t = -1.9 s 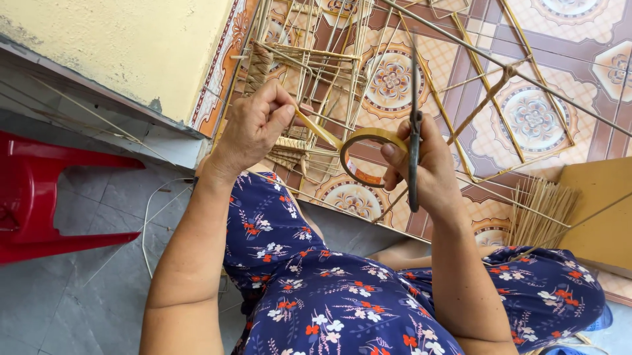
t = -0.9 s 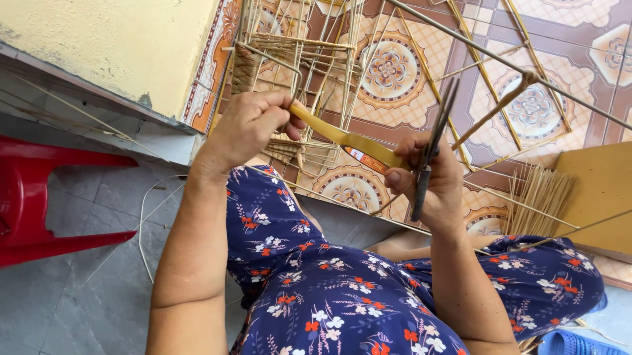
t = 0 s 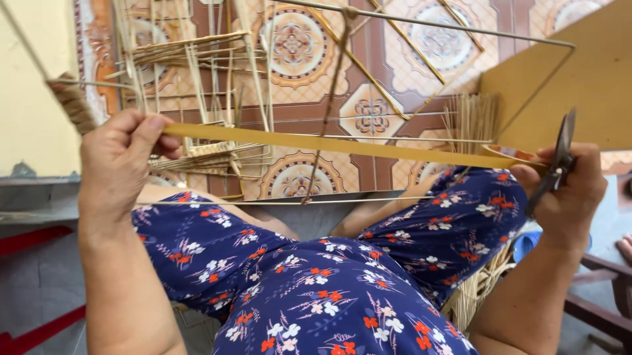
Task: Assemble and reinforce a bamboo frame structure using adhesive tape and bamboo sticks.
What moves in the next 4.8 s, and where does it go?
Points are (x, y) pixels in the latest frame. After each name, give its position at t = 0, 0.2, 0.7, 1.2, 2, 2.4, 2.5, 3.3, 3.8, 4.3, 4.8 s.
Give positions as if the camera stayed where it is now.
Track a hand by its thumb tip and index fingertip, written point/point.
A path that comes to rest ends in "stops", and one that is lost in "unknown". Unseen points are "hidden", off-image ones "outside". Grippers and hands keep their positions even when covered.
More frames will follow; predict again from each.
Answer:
roll of tan adhesive tape: (515, 157) (506, 162) (499, 155) (508, 143) (482, 142) (482, 140) (479, 134) (532, 146) (558, 149) (545, 127) (503, 119)
large dark metal scissors: (558, 166) (539, 148) (525, 124) (555, 118) (517, 101) (522, 97) (522, 93) (576, 159) (574, 138) (572, 113) (541, 100)
rectangular wire basket frame with wrapped handle: (329, 108) (328, 108) (323, 100) (318, 92) (319, 115) (318, 109) stops
left hand: (160, 119)/(172, 124) (157, 119)/(168, 124) (153, 107)/(144, 97) (177, 95)/(143, 62) (184, 121)/(179, 127) (236, 109)/(234, 105) (270, 117)/(270, 111) (281, 131)/(284, 131) (286, 129)/(288, 131) (289, 134)/(289, 125) (302, 136)/(296, 134)
right hand: (514, 165)/(550, 164) (509, 156)/(542, 154) (490, 136)/(516, 130) (503, 129)/(535, 124) (485, 117)/(508, 113) (485, 111)/(510, 105) (484, 110)/(509, 102) (548, 143)/(562, 139) (539, 141)/(559, 135) (528, 125)/(564, 119) (512, 110)/(529, 105)

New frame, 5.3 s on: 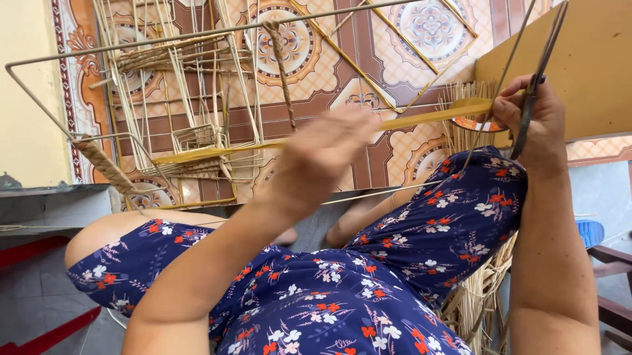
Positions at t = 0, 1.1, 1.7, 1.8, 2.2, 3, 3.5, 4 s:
roll of tan adhesive tape: (478, 114) hidden (530, 112) (530, 117) (525, 122) (570, 84) (599, 30) outside
large dark metal scissors: (534, 87) (551, 85) (512, 205) (506, 199) (504, 166) (511, 145) (488, 149) (549, 114)
rectangular wire basket frame with wrapped handle: (289, 110) (273, 101) (274, 100) (273, 100) (270, 102) (268, 99) stops
left hand: (354, 138)/(368, 117) (508, 105)/(514, 93) (518, 115)/(519, 88) (522, 122)/(523, 90) (525, 101)/(530, 92) (540, 87)/(539, 80) (576, 49)/(584, 30) (630, 24)/outside
right hand: (498, 101)/(509, 101) (505, 106)/(522, 81) (515, 221)/(490, 202) (503, 211)/(479, 203) (492, 164)/(474, 181) (484, 140)/(477, 153) (487, 112)/(497, 96) (518, 95)/(522, 73)

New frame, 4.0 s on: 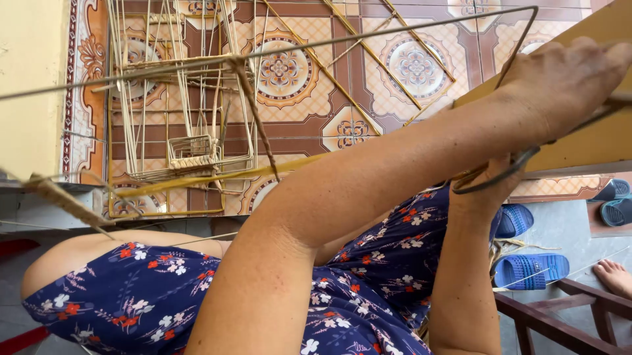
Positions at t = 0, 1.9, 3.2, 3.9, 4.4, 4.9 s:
roll of tan adhesive tape: (614, 99) hidden (559, 151) (545, 162) (538, 168) (573, 173)
large dark metal scissors: (528, 156) (487, 160) outside outside outside hidden
rectangular wire basket frame with wrapped handle: (259, 123) (235, 144) (266, 173) (267, 152) (274, 148) (280, 150)
right hand: (501, 136)/(504, 116) (439, 166)/(455, 144) outside (591, 180)/outside (551, 192)/(612, 128) (618, 181)/(631, 168)

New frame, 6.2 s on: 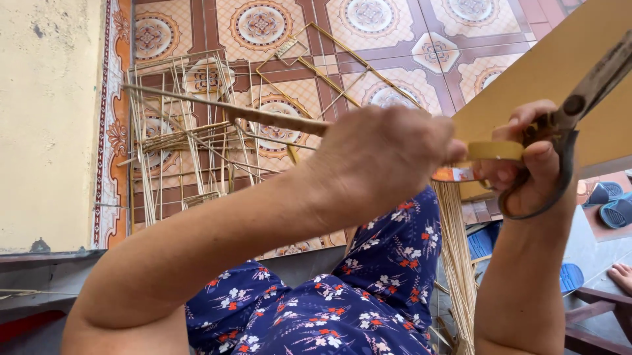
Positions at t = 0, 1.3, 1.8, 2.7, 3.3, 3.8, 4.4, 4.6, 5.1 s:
roll of tan adhesive tape: (479, 161) (187, 200) (249, 171) (347, 138) (327, 137) (330, 170) (336, 182) (336, 184) (369, 178)
large dark metal scissors: (565, 118) (225, 150) (269, 129) (382, 102) (346, 109) (345, 136) (362, 143) (367, 144) (387, 137)
rectangular wire basket frame with wrapped handle: (291, 148) (249, 191) (249, 191) (250, 187) (255, 173) (247, 201) (241, 213) (245, 212) (249, 209)
left hand: (460, 149)/(430, 152) (148, 206)/(169, 203) (160, 207)/(167, 208) (147, 189)/(152, 194) (123, 191)/(137, 195) (116, 217)/(128, 220) (144, 220)/(143, 216) (146, 222)/(147, 219) (144, 223)/(148, 215)
right hand: (544, 150)/(517, 140) (214, 179)/(217, 166) (261, 163)/(259, 141) (356, 115)/(364, 106) (335, 136)/(342, 117) (335, 168)/(338, 145) (345, 177)/(348, 159) (349, 176)/(355, 160) (371, 167)/(377, 151)

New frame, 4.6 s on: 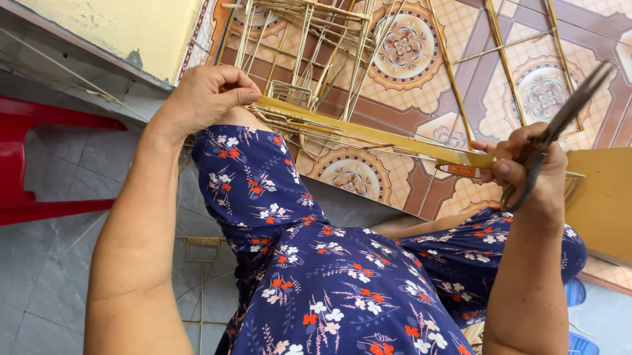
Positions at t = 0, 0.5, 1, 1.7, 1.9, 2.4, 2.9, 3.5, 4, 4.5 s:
roll of tan adhesive tape: (468, 164) (501, 175) (496, 181) (497, 179) (501, 177) (587, 202) (594, 202) (573, 190) (595, 199) (591, 186)
large dark metal scissors: (545, 140) (563, 143) (543, 140) (536, 144) (549, 143) outside outside (601, 175) outside outside
rectangular wire basket frame with wrapped handle: (380, 143) (388, 143) (378, 144) (406, 149) (404, 146) (423, 146) (425, 145) (375, 144) (397, 134) (588, 161)
left hand: (256, 96)/(257, 94) (255, 96)/(260, 90) (335, 130)/(338, 121) (433, 153)/(437, 139) (444, 153)/(443, 148) (444, 151)/(438, 148) (445, 145)/(437, 146) (491, 166)/(493, 162) (631, 179)/(607, 176) outside
right hand: (493, 163)/(511, 149) (513, 165)/(533, 152) (499, 161)/(519, 140) (499, 170)/(516, 150) (513, 167)/(529, 148) (587, 191)/(618, 186) (587, 183)/(631, 190) (571, 172)/(587, 175) outside unknown

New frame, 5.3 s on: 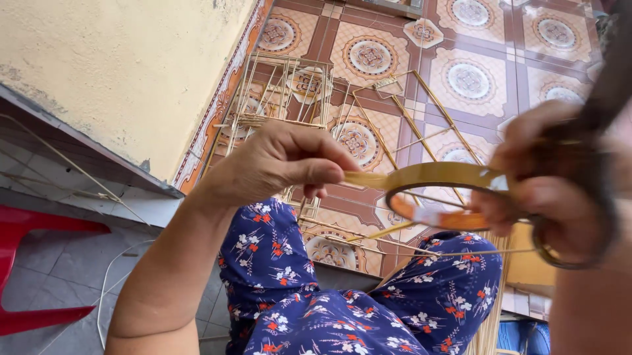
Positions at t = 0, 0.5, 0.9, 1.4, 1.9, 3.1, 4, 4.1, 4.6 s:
roll of tan adhesive tape: (449, 195) (526, 222) (580, 241) outside (617, 249) (564, 172) (329, 142) (305, 149) (271, 183)
large dark metal scissors: (583, 138) outside outside outside outside (584, 166) (381, 126) (352, 135) (309, 165)
rectangular wire basket frame with wrapped handle: (385, 227) (402, 221) (405, 218) (402, 217) (425, 206) (357, 188) (347, 231) stops
left hand: (332, 172)/(350, 171) (316, 168)/(321, 175) (306, 167)/(311, 173) (293, 162)/(301, 167) (403, 182)/(413, 165) (550, 146)/(519, 154) (269, 137)/(267, 148) (255, 146)/(252, 152) (247, 181)/(251, 183)

